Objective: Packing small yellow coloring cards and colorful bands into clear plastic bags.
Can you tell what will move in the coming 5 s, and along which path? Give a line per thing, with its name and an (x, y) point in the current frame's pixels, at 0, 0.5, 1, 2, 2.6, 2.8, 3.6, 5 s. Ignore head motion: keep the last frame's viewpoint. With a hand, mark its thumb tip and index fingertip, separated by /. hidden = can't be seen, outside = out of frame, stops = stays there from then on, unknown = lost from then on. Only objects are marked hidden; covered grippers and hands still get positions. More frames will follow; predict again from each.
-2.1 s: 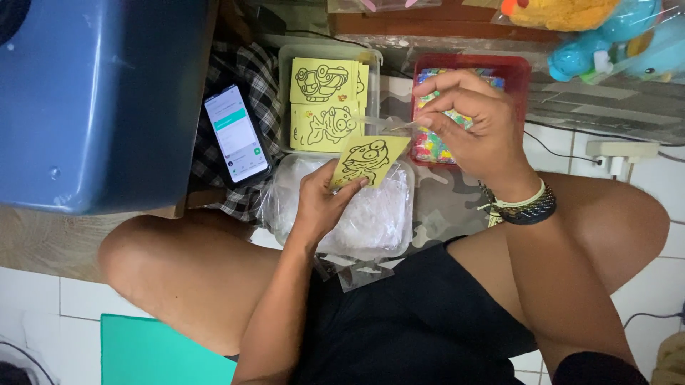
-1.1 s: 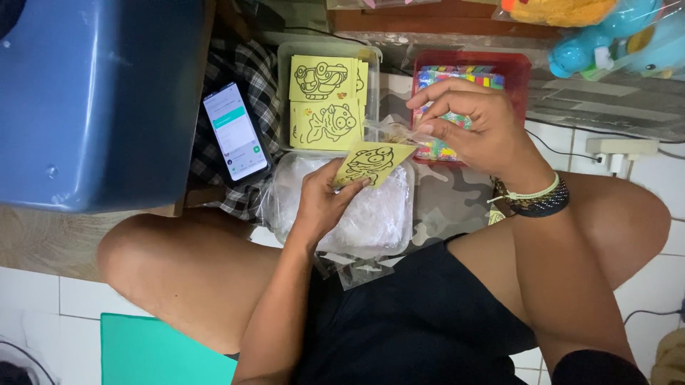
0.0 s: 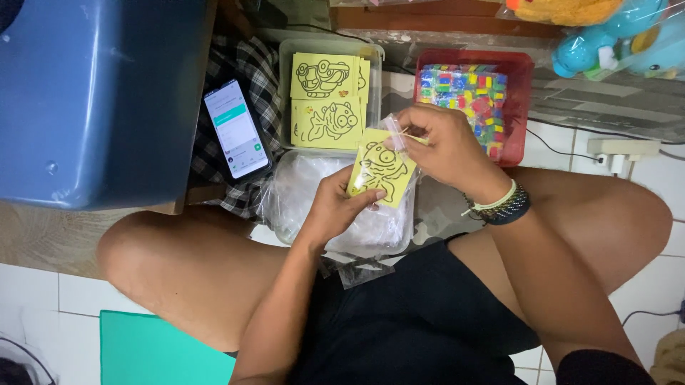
yellow fish coloring card: (382, 168) (370, 155) (366, 160) (359, 186) (362, 180) (360, 181) (367, 168) (351, 158)
clear plastic bag: (384, 160) (372, 148) (368, 153) (358, 179) (361, 173) (361, 175) (367, 165) (351, 156)
left hand: (384, 194)/(378, 181) (374, 183)/(364, 170) (363, 176)/(330, 135) (346, 167)/(338, 140) (346, 169)/(341, 146) (342, 164)/(339, 150) (342, 161)/(343, 168) (329, 157)/(324, 162)
right hand: (393, 142)/(395, 138) (388, 126)/(386, 96) (380, 140)/(383, 146) (375, 156)/(362, 136) (377, 147)/(370, 137) (380, 148)/(372, 142) (370, 149)/(372, 140) (372, 136)/(374, 133)

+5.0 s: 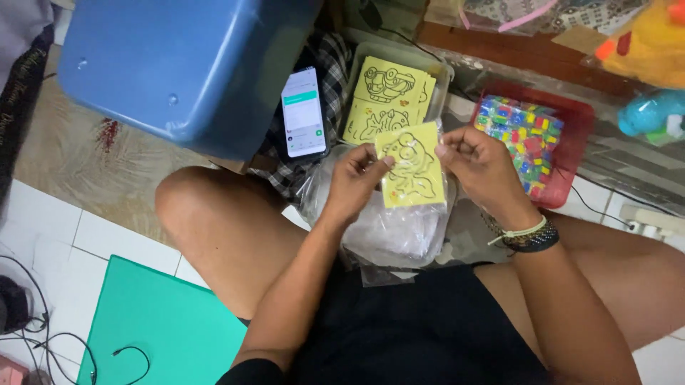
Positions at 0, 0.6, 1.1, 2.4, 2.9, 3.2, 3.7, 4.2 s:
yellow fish coloring card: (410, 165) (388, 98) (484, 151) (497, 161) (439, 168) (427, 161) (409, 173) (426, 160)
clear plastic bag: (410, 163) (387, 98) (485, 148) (501, 147) (443, 161) (431, 154) (413, 166) (429, 154)
left hand: (388, 160)/(381, 163) (369, 95)/(366, 97) (457, 143)/(454, 146) (473, 172)/(481, 153) (428, 157)/(442, 144) (424, 139)/(437, 132) (410, 152)/(415, 149) (425, 162)/(424, 144)
right hand: (438, 148)/(439, 146) (507, 140)/(504, 133) (522, 142)/(544, 97) (543, 146)/(554, 118) (477, 143)/(500, 97) (459, 123)/(464, 121) (433, 134)/(438, 134) (447, 129)/(449, 132)

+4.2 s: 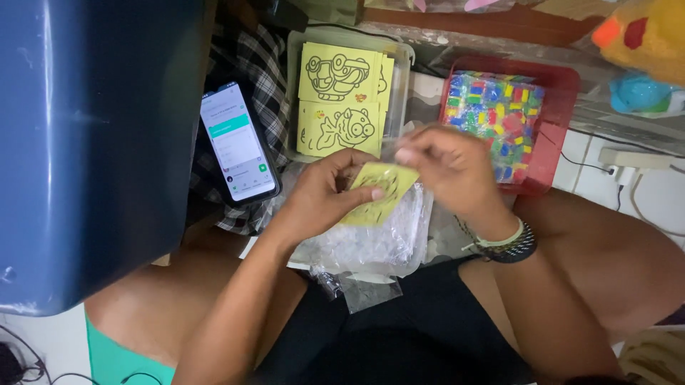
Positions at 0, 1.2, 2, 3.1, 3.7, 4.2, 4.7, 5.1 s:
yellow fish coloring card: (379, 192) (344, 132) (338, 138) (375, 164) (366, 166) (344, 145) (300, 155) (347, 142)
clear plastic bag: (382, 184) (365, 125) (361, 135) (391, 174) (388, 175) (367, 143) (267, 142) (357, 134)
left hand: (379, 194)/(375, 167) (307, 128)/(289, 116) (300, 126)/(281, 112) (341, 154)/(332, 133) (339, 154)/(333, 138) (303, 142)/(298, 111) (317, 146)/(334, 123) (311, 139)/(307, 118)
right hand: (399, 154)/(401, 156) (449, 113)/(461, 95) (421, 167)/(400, 160) (376, 176)/(370, 158) (380, 165)/(379, 160) (514, 129)/(514, 124) (527, 131)/(527, 121) (472, 160)/(476, 156)

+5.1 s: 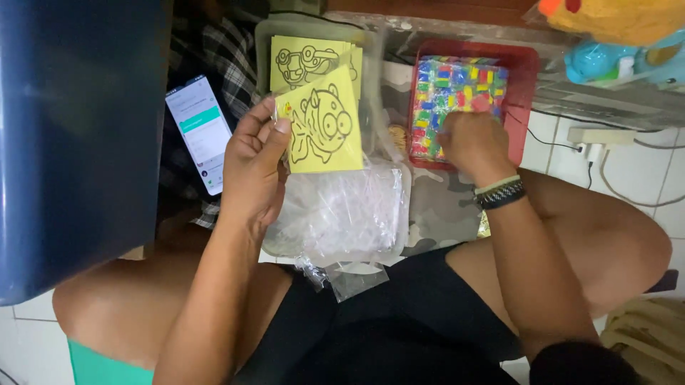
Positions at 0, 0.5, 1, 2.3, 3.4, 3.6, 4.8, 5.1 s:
yellow fish coloring card: (320, 124) (324, 114) (322, 117) (334, 107) (336, 179) (324, 189) (324, 176) (328, 172)
clear plastic bag: (330, 115) (346, 100) (346, 107) (352, 86) (333, 159) (324, 186) (324, 160) (328, 166)
small packet of colorful bands: hidden (449, 99) (466, 80) (365, 108) (345, 172) (332, 201) (320, 198) (323, 192)
left hand: (283, 122)/(278, 102) (289, 122)/(279, 113) (286, 129)/(275, 117) (300, 125)/(287, 114) (329, 156)/(334, 139) (335, 183)/(245, 94) (326, 155)/(325, 129) (317, 151)/(322, 144)
right hand: (444, 140)/(448, 136) (437, 131)/(445, 114) (498, 76)/(498, 68) (410, 118)/(413, 78) (385, 109)/(373, 127) (390, 161)/(373, 159) (363, 149)/(360, 119) (369, 149)/(365, 134)

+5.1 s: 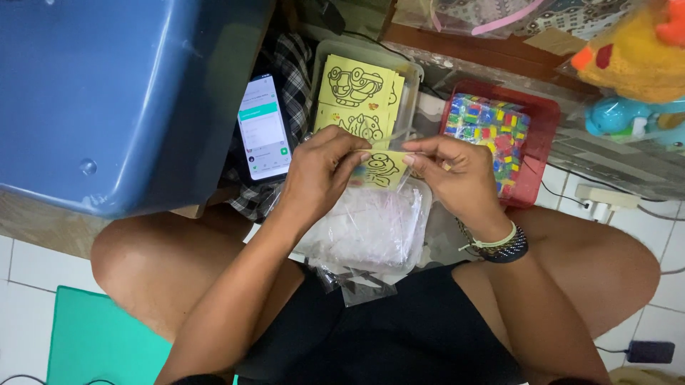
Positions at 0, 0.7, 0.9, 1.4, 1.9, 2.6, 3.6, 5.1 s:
yellow fish coloring card: (381, 168) (498, 222) (593, 240) outside (550, 295) (539, 291) (589, 324) hidden
clear plastic bag: (382, 163) (498, 222) (593, 240) outside (550, 295) (539, 291) (589, 324) hidden
small packet of colorful bands: (378, 181) (444, 220) (455, 211) outside hidden hidden (593, 325) hidden
yellow fish coloring card: hidden (401, 127) (401, 127) (401, 127) (401, 127) (401, 127) (401, 127) (343, 101)
left hand: (366, 154)/(372, 149) (385, 175)/(381, 164) (385, 163)/(382, 158) (437, 161)/(440, 153) (462, 182)/(468, 177) (473, 186)/(473, 174) (423, 219)/(434, 195) unknown
right hand: (409, 161)/(408, 147) (469, 192)/(471, 184) (538, 197)/(532, 189) outside (539, 296)/(546, 290) (517, 275)/(528, 280) (544, 280)/(538, 268) (355, 117)/(367, 69)

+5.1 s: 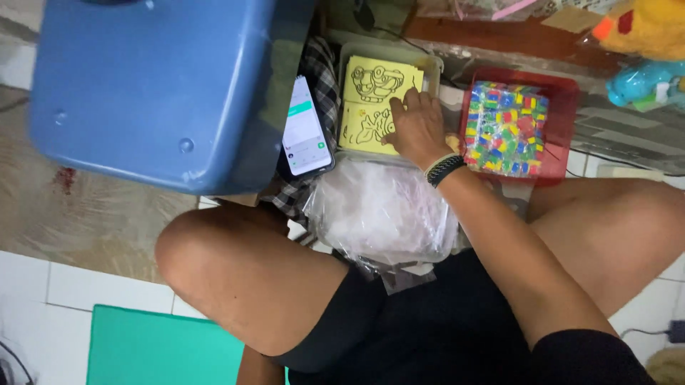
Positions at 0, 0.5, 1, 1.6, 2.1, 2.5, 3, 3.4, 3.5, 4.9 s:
yellow fish coloring card: (374, 127) (429, 121) (455, 134) (513, 99) (540, 113) (546, 121) (540, 124) (457, 192) (437, 181) (436, 199)
clear plastic bag: hidden hidden hidden hidden (397, 220) (403, 213) (411, 218) (410, 143) (393, 154) (392, 193)
right hand: (386, 140)/(394, 99) (457, 123)/(457, 119) (481, 131)/(482, 132) (542, 124)/(555, 114) (568, 131)/(581, 128) (576, 135)/(592, 132) (573, 138)/(574, 119) (478, 198)/(468, 185) (452, 206)/(448, 176) (452, 188)/(452, 192)

